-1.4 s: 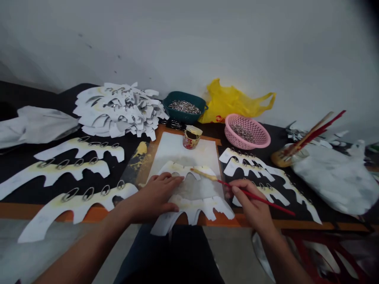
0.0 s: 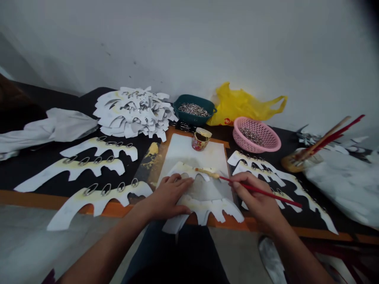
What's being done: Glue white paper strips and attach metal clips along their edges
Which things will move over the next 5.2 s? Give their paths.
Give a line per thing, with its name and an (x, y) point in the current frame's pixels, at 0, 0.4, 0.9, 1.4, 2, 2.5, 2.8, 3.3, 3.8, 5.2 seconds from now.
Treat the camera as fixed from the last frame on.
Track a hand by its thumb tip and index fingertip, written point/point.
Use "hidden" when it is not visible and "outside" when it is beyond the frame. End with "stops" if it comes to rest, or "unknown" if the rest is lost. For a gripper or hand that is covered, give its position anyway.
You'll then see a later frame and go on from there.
red-handled glue brush: (248, 187) (237, 183) (252, 183) (252, 182) (252, 184) (260, 185) (270, 191) (239, 177) (228, 169) (228, 136)
left hand: (191, 213)/(195, 181) (189, 212)/(195, 180) (189, 211)/(195, 180) (189, 208)/(194, 180) (189, 208)/(194, 180) (189, 208)/(195, 179) (189, 209)/(195, 180) (192, 213)/(195, 180) (190, 214)/(194, 181) (176, 194)/(190, 180)
right hand: (233, 183)/(230, 184) (227, 182)/(223, 182) (238, 180)/(236, 182) (242, 181)/(239, 183) (245, 182)/(242, 184) (250, 183)/(247, 185) (258, 186)/(255, 187) (233, 175)/(230, 175) (224, 165)/(222, 167) (250, 137)/(246, 136)

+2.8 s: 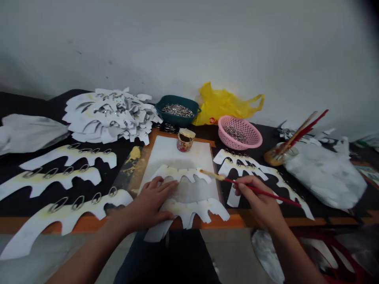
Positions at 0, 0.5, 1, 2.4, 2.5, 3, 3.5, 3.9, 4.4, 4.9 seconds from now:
red-handled glue brush: (249, 188) (219, 177) (209, 170) (208, 136) stops
left hand: (172, 214)/(179, 183) (175, 218)/(179, 183) (173, 220)/(178, 184) (161, 199)/(176, 183) (160, 200)/(175, 183) (164, 194)/(180, 185) (180, 209)/(181, 188) (179, 203)/(181, 184) (178, 204)/(181, 185) (181, 210)/(182, 185)
right hand: (239, 184)/(237, 185) (214, 175)/(211, 175) (205, 166)/(204, 168) (232, 135)/(229, 134) (239, 134)/(238, 133) (230, 139)/(231, 139) unknown

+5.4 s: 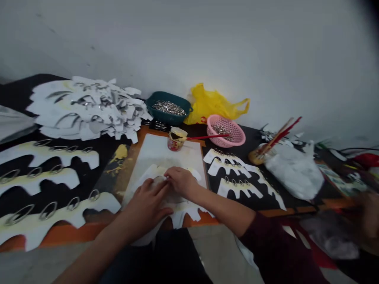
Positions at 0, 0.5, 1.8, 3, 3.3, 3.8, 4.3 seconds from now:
oval metal ring clip: (165, 177) hidden (160, 169) (161, 166) stops
oval metal ring clip: hidden hidden hidden hidden hidden (225, 151) (171, 169)
left hand: (170, 208)/(173, 185) (164, 196)/(160, 185) (167, 195)/(164, 175) (167, 193)/(163, 175) (167, 194)/(164, 177) (171, 197)/(168, 180) (173, 197)/(170, 183)
right hand: (172, 179)/(166, 179) (175, 179)/(174, 182) (161, 165)/(159, 165) (214, 152)/(208, 152) (223, 153)/(219, 150) (223, 151)/(223, 152) (171, 166)/(170, 167)

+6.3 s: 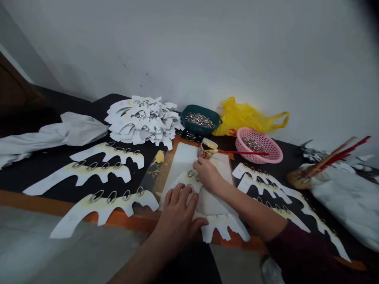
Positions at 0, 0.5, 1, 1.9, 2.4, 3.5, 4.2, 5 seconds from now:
oval metal ring clip: hidden hidden (205, 172) (210, 178) stops
oval metal ring clip: hidden hidden hidden hidden hidden hidden (226, 174) (217, 178)
left hand: (206, 219)/(198, 196) (184, 236)/(179, 212) (209, 237)/(204, 214) (228, 214)/(221, 193) (232, 215)/(223, 189) (220, 231)/(215, 210) (237, 228)/(228, 208) (234, 222)/(229, 201)
right hand: (198, 169)/(193, 169) (181, 142)/(184, 138) (204, 169)/(202, 170) (208, 175)/(207, 177) (208, 176)/(207, 178) (206, 144)/(205, 142) (227, 171)/(221, 171) (217, 176)/(215, 176)

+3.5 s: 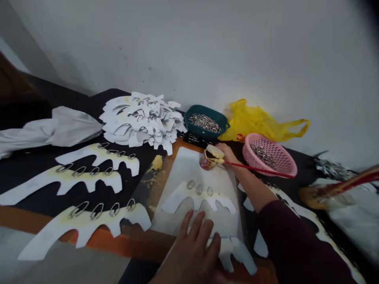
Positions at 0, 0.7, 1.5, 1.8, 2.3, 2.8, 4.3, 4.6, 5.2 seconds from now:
red-handled glue brush: (249, 167) (249, 167) (249, 167) (249, 167) (249, 167) (249, 167) (251, 170) (282, 179) (295, 181)
oval metal ring clip: hidden (232, 189) (222, 193) (221, 193) (220, 191) hidden hidden hidden hidden
left hand: (223, 266)/(218, 237) (244, 262)/(233, 232) (239, 250)/(234, 222) (240, 251)/(234, 222) (245, 246)/(237, 214) (251, 262)/(238, 220) (216, 167)/(205, 155) (213, 170)/(204, 153) (206, 174)/(196, 152)
right hand: (210, 150)/(209, 147) (233, 184)/(226, 184) (222, 190)/(218, 189) (220, 189)/(216, 189) (220, 189)/(216, 188) (220, 189)/(217, 192) (246, 170)/(237, 169) (281, 174)/(268, 175) (307, 181)/(296, 182)

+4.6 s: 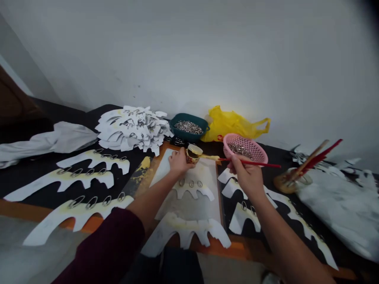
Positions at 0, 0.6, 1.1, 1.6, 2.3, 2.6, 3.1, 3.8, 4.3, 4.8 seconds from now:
red-handled glue brush: (237, 161) (250, 164) (247, 194) (245, 195) (268, 198) (243, 218) (233, 230) (229, 228) (226, 227) (226, 235)
left hand: (195, 165)/(186, 152) (189, 169)/(180, 151) (166, 172)/(158, 169) (203, 223)/(204, 205) (199, 211)/(197, 194) (163, 257)/(166, 240) (177, 278)/(181, 251) outside/(190, 251) stops
right hand: (233, 157)/(228, 160) (255, 161)/(251, 164) (251, 192)/(248, 193) (244, 194)/(242, 194) (275, 202)/(274, 203) (250, 217)/(246, 218) (234, 229)/(230, 231) (223, 227)/(220, 230) (219, 223)/(216, 227) (220, 236)/(216, 236)

